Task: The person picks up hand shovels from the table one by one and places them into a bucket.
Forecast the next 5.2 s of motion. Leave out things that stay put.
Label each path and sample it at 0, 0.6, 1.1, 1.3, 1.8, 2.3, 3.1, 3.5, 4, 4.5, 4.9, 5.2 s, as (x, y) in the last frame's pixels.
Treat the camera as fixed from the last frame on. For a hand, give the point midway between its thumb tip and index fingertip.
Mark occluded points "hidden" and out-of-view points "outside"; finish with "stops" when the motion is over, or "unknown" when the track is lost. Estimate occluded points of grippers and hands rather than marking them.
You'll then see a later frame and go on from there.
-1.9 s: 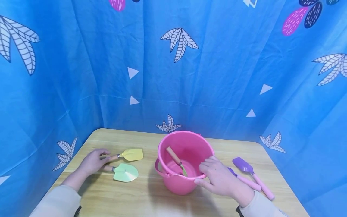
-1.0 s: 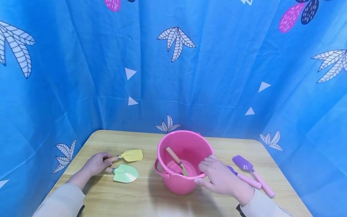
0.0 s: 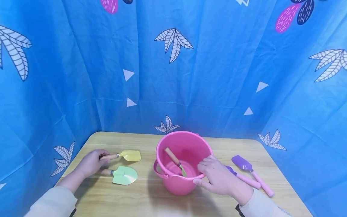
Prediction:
yellow hand shovel with wooden handle: (122, 155) (128, 151) (130, 149) (131, 148) (133, 147) (134, 148) (135, 149) (135, 149) (137, 147) (138, 144) (139, 139) (141, 136)
left hand: (107, 159) (112, 152) (115, 149) (116, 147) (121, 144) (123, 142) (126, 142) (126, 141) (129, 137) (129, 133) (128, 128) (130, 125)

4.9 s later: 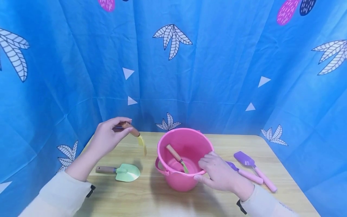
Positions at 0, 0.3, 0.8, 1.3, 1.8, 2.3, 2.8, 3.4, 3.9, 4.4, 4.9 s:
yellow hand shovel with wooden handle: (139, 137) (141, 134) (144, 130) (148, 126) (154, 126) (161, 130) (172, 139) (181, 146) (184, 152) (186, 155) (186, 158)
left hand: (129, 126) (130, 123) (131, 118) (132, 114) (139, 113) (147, 119) (160, 127) (170, 136) (175, 141) (178, 144) (180, 149)

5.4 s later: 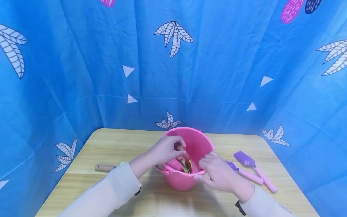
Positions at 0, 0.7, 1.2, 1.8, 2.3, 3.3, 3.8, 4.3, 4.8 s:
left hand: (183, 152) (185, 157) (184, 151) (180, 144) (180, 143) (178, 152) (177, 151) (177, 149) (177, 147)

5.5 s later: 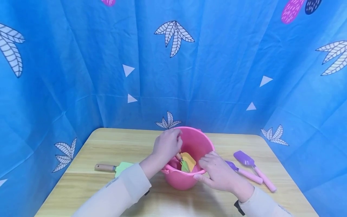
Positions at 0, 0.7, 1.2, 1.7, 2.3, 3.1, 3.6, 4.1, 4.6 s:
light green wide shovel with wooden handle: (117, 169) (117, 169) (117, 169) (117, 169) (117, 169) (117, 169) (112, 174) stops
left hand: (179, 138) (166, 137) (146, 135) (126, 141) (113, 146) (107, 162) (106, 169) (104, 170) (103, 171)

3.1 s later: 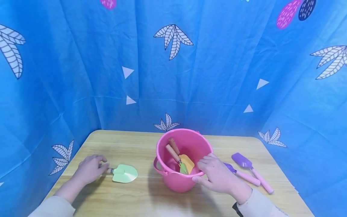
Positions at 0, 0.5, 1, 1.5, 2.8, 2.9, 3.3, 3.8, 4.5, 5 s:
light green wide shovel with wooden handle: (115, 172) (115, 172) (115, 170) (116, 171) (128, 163) (129, 163) (134, 162) (146, 158) (152, 157) (153, 154)
left hand: (105, 163) (104, 171) (102, 172) (101, 173) (105, 167) (106, 166) (111, 163) (121, 159) (132, 153) (136, 153)

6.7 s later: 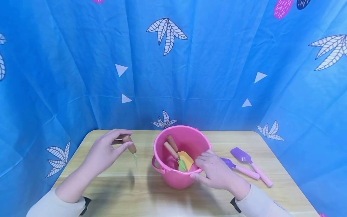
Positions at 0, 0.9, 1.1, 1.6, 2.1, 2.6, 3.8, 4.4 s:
light green wide shovel with wooden handle: (134, 154) (133, 145) (134, 143) (136, 137) (144, 138) (148, 138) (157, 139) (167, 149)
left hand: (129, 140) (126, 128) (127, 126) (127, 120) (136, 121) (142, 122) (147, 122) (159, 134)

